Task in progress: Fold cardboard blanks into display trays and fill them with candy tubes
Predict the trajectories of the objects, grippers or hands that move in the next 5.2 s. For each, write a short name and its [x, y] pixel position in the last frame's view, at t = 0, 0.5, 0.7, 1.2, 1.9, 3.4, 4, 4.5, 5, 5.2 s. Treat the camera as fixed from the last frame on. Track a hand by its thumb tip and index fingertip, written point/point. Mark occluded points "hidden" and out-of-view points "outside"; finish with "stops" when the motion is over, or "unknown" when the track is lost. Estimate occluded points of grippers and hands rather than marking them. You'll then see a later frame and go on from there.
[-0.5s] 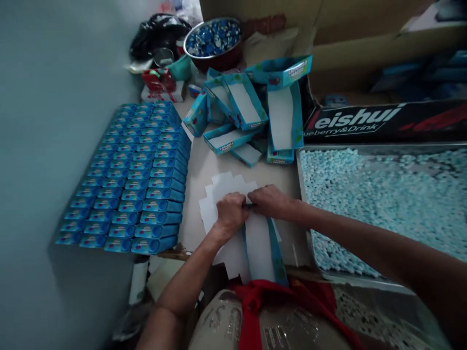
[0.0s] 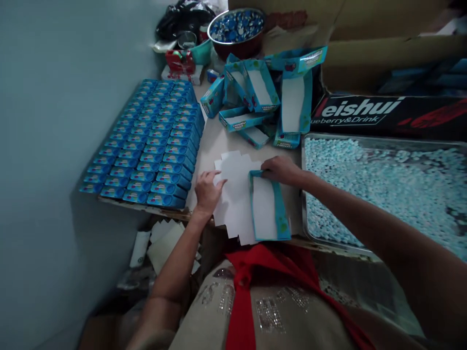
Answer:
blue cardboard display tray: [269, 205] [272, 41] [260, 49] [260, 49] [260, 49] hidden hidden hidden hidden hidden
cardboard blank folded into a blue tray: [235, 196] [235, 196] [235, 196] [246, 186] [251, 180] [255, 167] [258, 188] [247, 177] [251, 177] [257, 183]
left hand: [229, 179]/[224, 171] [225, 175]/[215, 165] [223, 168]/[219, 160] [222, 169]/[217, 169] [235, 167]/[233, 164] [257, 178]/[255, 168] [255, 192]/[252, 198] [255, 202]/[253, 193] [252, 198]/[246, 197] [248, 200]/[248, 202]
right hand: [264, 174]/[264, 175] [277, 90]/[290, 104] [256, 166]/[256, 155] [264, 168]/[264, 159] [258, 165]/[251, 162] [257, 144]/[269, 152] [274, 166]/[277, 160] [262, 190]/[260, 190] [260, 196]/[260, 198] [264, 207]/[260, 204]

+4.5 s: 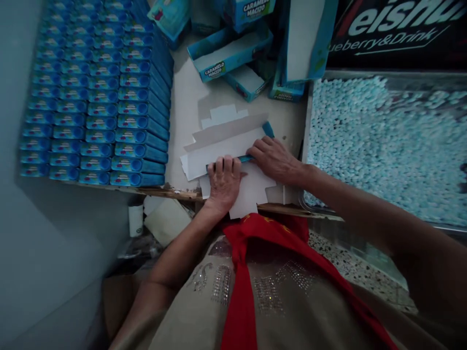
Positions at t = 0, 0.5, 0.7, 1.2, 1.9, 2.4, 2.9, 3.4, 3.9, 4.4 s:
cardboard blank folded into a blue tray: [228, 146] [233, 150] [238, 151] [227, 151] [223, 156] [228, 153] [223, 162] [225, 162] [236, 167] [250, 175]
left hand: [243, 172]/[241, 163] [239, 168]/[233, 167] [235, 170]/[236, 172] [215, 142]/[227, 139] [228, 183]/[220, 185] [221, 165]/[217, 169] [224, 182]/[225, 181] [232, 185]/[225, 185] [243, 157]/[231, 155] [229, 154]/[230, 139]
right hand: [251, 158]/[249, 157] [249, 165]/[249, 167] [253, 177]/[249, 173] [246, 157]/[240, 162] [233, 162]/[237, 168] [230, 156]/[231, 153] [232, 168]/[229, 167] [249, 167]/[242, 172] [252, 159]/[254, 163] [259, 149]/[263, 139]

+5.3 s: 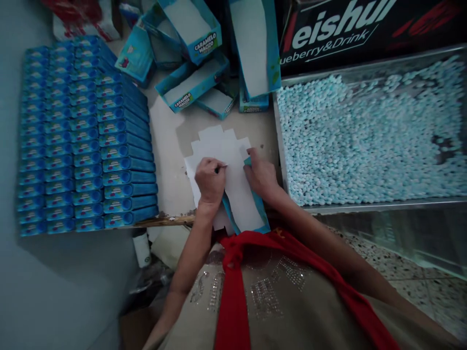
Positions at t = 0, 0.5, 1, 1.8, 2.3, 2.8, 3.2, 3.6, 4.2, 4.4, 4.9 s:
cardboard blank folded into a blue tray: [241, 190] [238, 193] [238, 191] [236, 197] [239, 202] [233, 193] [219, 195] [209, 201] outside stops
cardboard blank folded into a blue tray: [208, 148] [208, 148] [208, 148] [208, 148] [208, 148] [208, 148] [208, 148] [208, 148] [208, 148] [208, 148] [225, 183]
left hand: [223, 166]/[226, 167] [229, 168]/[225, 165] [234, 162]/[235, 159] [223, 164]/[227, 163] [228, 171]/[227, 167] [225, 164]/[224, 167] [247, 190]/[245, 184] [243, 191]/[244, 186] [210, 160]/[197, 141] [200, 153]/[192, 146] [188, 149]/[181, 145]
right hand: [250, 167]/[247, 154] [251, 168]/[250, 152] [256, 167]/[256, 150] [249, 170]/[249, 153] [245, 162]/[235, 153] [232, 162]/[233, 166] [240, 159]/[240, 157] [241, 169]/[237, 161] unknown

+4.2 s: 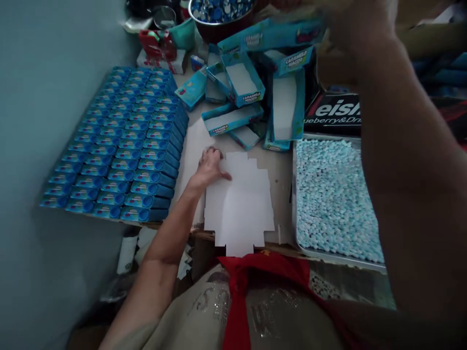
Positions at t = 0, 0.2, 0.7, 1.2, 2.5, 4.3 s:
cardboard blank folded into a blue tray: [239, 202] [239, 202] [240, 204] [239, 205] [238, 202] [223, 183]
left hand: [228, 179]/[222, 161] [222, 172]/[217, 163] [217, 166]/[211, 161] [215, 173]/[214, 172] [211, 187]/[213, 169] [234, 165]/[231, 155]

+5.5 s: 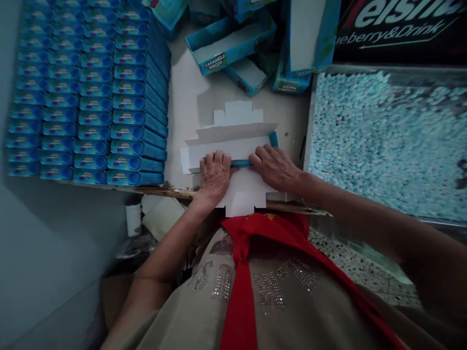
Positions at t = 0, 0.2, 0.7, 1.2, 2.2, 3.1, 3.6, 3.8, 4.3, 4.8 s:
cardboard blank folded into a blue tray: [232, 149] [233, 150] [237, 153] [232, 153] [236, 146] [237, 147] [239, 152] [241, 154] [240, 160] [239, 163]
left hand: [236, 171]/[229, 162] [236, 169]/[226, 167] [230, 171]/[231, 173] [220, 136]/[221, 147] [225, 139]/[218, 151] [228, 168]/[224, 161] [231, 165]/[223, 167] [232, 171]/[228, 172] [227, 158]/[221, 147] [217, 150]/[221, 150]
right hand: [255, 162]/[251, 164] [248, 169]/[251, 167] [253, 183]/[251, 175] [258, 150]/[255, 152] [265, 150]/[262, 155] [241, 162]/[242, 162] [240, 168]/[253, 168] [252, 173]/[253, 170] [256, 160]/[258, 152] [252, 155]/[249, 152]

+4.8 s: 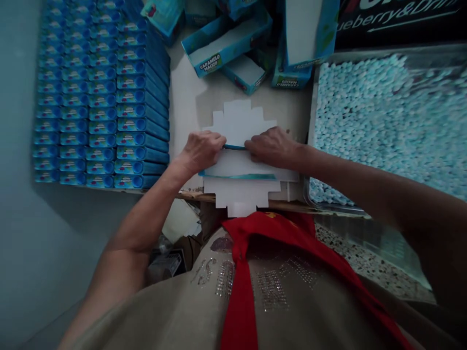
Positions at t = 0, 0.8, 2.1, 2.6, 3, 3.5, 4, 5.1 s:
cardboard blank folded into a blue tray: [239, 162] [236, 163] [244, 167] [240, 174] [240, 177] [222, 131] outside outside
flat white cardboard blank: [242, 194] [242, 194] [242, 194] [242, 194] [242, 194] [242, 194] [242, 194] [240, 169]
left hand: [217, 151]/[221, 150] [226, 149]/[225, 134] [224, 139]/[221, 134] [227, 149]/[226, 142] [222, 148]/[223, 148] [195, 131]/[189, 127] [218, 136]/[212, 114] unknown
right hand: [252, 154]/[250, 151] [255, 141]/[256, 133] [248, 139]/[251, 133] [249, 142]/[238, 139] [231, 145]/[233, 148] [254, 79]/[253, 84] outside [242, 122]/[238, 121]

